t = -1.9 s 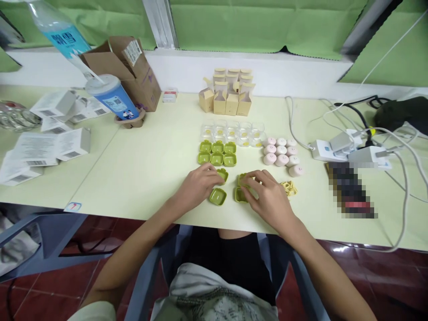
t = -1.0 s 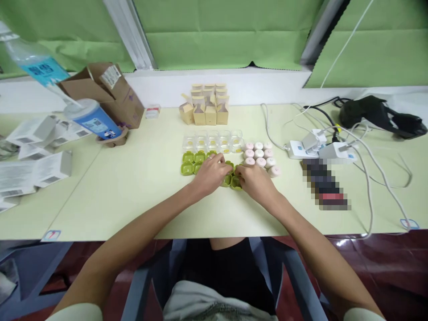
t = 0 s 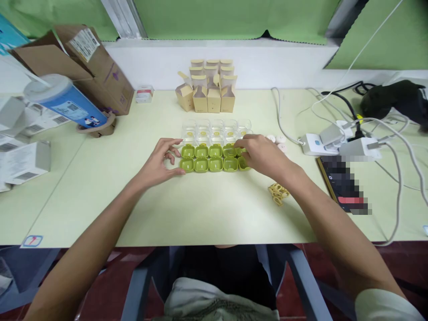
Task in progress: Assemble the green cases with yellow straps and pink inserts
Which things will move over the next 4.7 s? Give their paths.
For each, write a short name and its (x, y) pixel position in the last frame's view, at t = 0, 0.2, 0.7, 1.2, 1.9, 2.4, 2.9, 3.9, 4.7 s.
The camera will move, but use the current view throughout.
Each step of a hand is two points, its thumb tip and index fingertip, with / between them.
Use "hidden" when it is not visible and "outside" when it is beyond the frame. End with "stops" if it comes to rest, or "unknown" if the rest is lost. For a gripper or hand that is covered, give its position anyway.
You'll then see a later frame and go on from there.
left hand: (188, 169)/(183, 141) (192, 177)/(185, 141) (191, 175)/(185, 143) (191, 175)/(185, 143) (190, 165)/(182, 138) (180, 156)/(176, 137) (173, 147)/(172, 141) (175, 149)/(174, 143) (176, 149)/(175, 144)
right hand: (250, 152)/(237, 150) (256, 152)/(239, 149) (238, 153)/(233, 150) (235, 152)/(233, 152) (284, 190)/(289, 184) (296, 185)/(304, 209) (283, 190)/(288, 190) (286, 187)/(293, 200) (292, 183)/(292, 186)

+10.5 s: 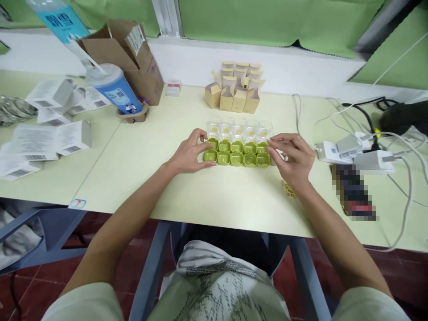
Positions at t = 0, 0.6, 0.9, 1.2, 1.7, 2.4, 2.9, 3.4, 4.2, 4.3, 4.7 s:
green plastic case: (212, 144) (208, 148) (200, 146) (213, 150) (240, 176) (239, 175) (238, 178) (238, 173) (237, 171) (237, 169) (239, 175)
left hand: (215, 163)/(212, 148) (198, 148)/(206, 148) (199, 153)/(195, 148) (216, 156)/(212, 146) (240, 184)/(248, 164) (244, 189)/(242, 164) (242, 189)/(240, 167) (245, 188)/(233, 166) (242, 185)/(231, 163) (241, 184)/(231, 162) (244, 188)/(233, 167)
right hand: (267, 145)/(265, 142) (259, 162)/(256, 162) (259, 164)/(263, 161) (258, 168)/(260, 167) (249, 180)/(243, 179) (248, 183)/(240, 180) (244, 182)/(242, 184) (246, 179)/(244, 181) (247, 177)/(242, 178) (248, 176)/(245, 174) (245, 178)/(244, 182)

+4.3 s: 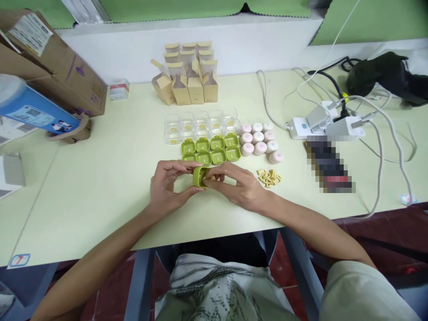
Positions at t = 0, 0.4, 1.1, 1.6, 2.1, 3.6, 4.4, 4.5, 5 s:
green plastic case: (199, 177) (204, 182) (201, 181) (203, 177) (212, 179) (198, 173) (158, 149) (158, 149) (162, 155)
left hand: (207, 194)/(186, 172) (210, 197)/(189, 177) (208, 199)/(186, 175) (208, 194)/(185, 173) (201, 186)/(196, 170) (195, 180)/(191, 165) (162, 153)/(156, 141) (162, 154)/(160, 142) (156, 158)/(167, 149)
right hand: (210, 183)/(205, 183) (209, 185)/(207, 192) (210, 191)/(202, 187) (214, 181)/(208, 175) (205, 187)/(211, 171) (206, 179)/(208, 165) (216, 166)/(211, 169) (216, 166)/(211, 169) (214, 169)/(208, 170)

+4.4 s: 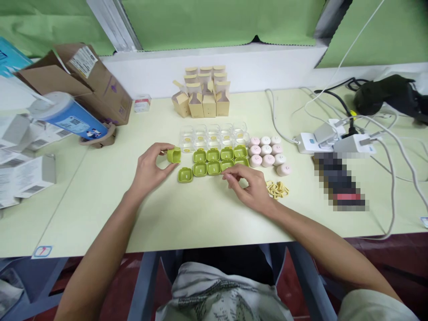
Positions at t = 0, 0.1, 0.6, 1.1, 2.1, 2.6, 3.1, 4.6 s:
green plastic case: (174, 156) (174, 156) (177, 161) (182, 160) (188, 156) stops
left hand: (177, 160)/(173, 148) (177, 161)/(176, 150) (171, 164)/(182, 156) (176, 159)/(179, 154) (182, 160)/(186, 157) (190, 176)/(189, 172) (191, 176)/(188, 166) (205, 182)/(203, 164)
right hand: (227, 175)/(223, 177) (227, 174)/(223, 176) (225, 177)/(220, 178) (224, 181)/(219, 182) (222, 183)/(217, 185) (265, 183)/(260, 181) (270, 184)/(265, 184) (268, 179)/(262, 177)

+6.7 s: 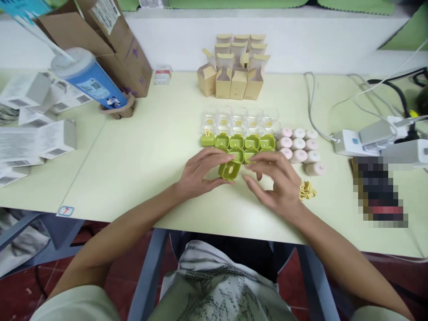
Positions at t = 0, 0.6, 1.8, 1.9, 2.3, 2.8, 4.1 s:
green plastic case: (229, 170) (238, 174) (236, 183) (236, 184) (234, 180) (230, 179) (208, 150)
yellow strap: (230, 169) hidden (229, 173) (229, 174) (228, 170) (227, 169) (207, 143)
left hand: (235, 185)/(235, 159) (238, 193)/(240, 158) (226, 170)/(222, 171) (226, 170)/(222, 171) (227, 167)/(220, 169) (219, 182)/(228, 174) (208, 158)/(207, 154)
right hand: (241, 176)/(238, 168) (233, 180)/(240, 168) (235, 184)/(237, 176) (235, 186)/(238, 177) (234, 188)/(239, 173) (238, 184)/(229, 173) (242, 179)/(229, 178)

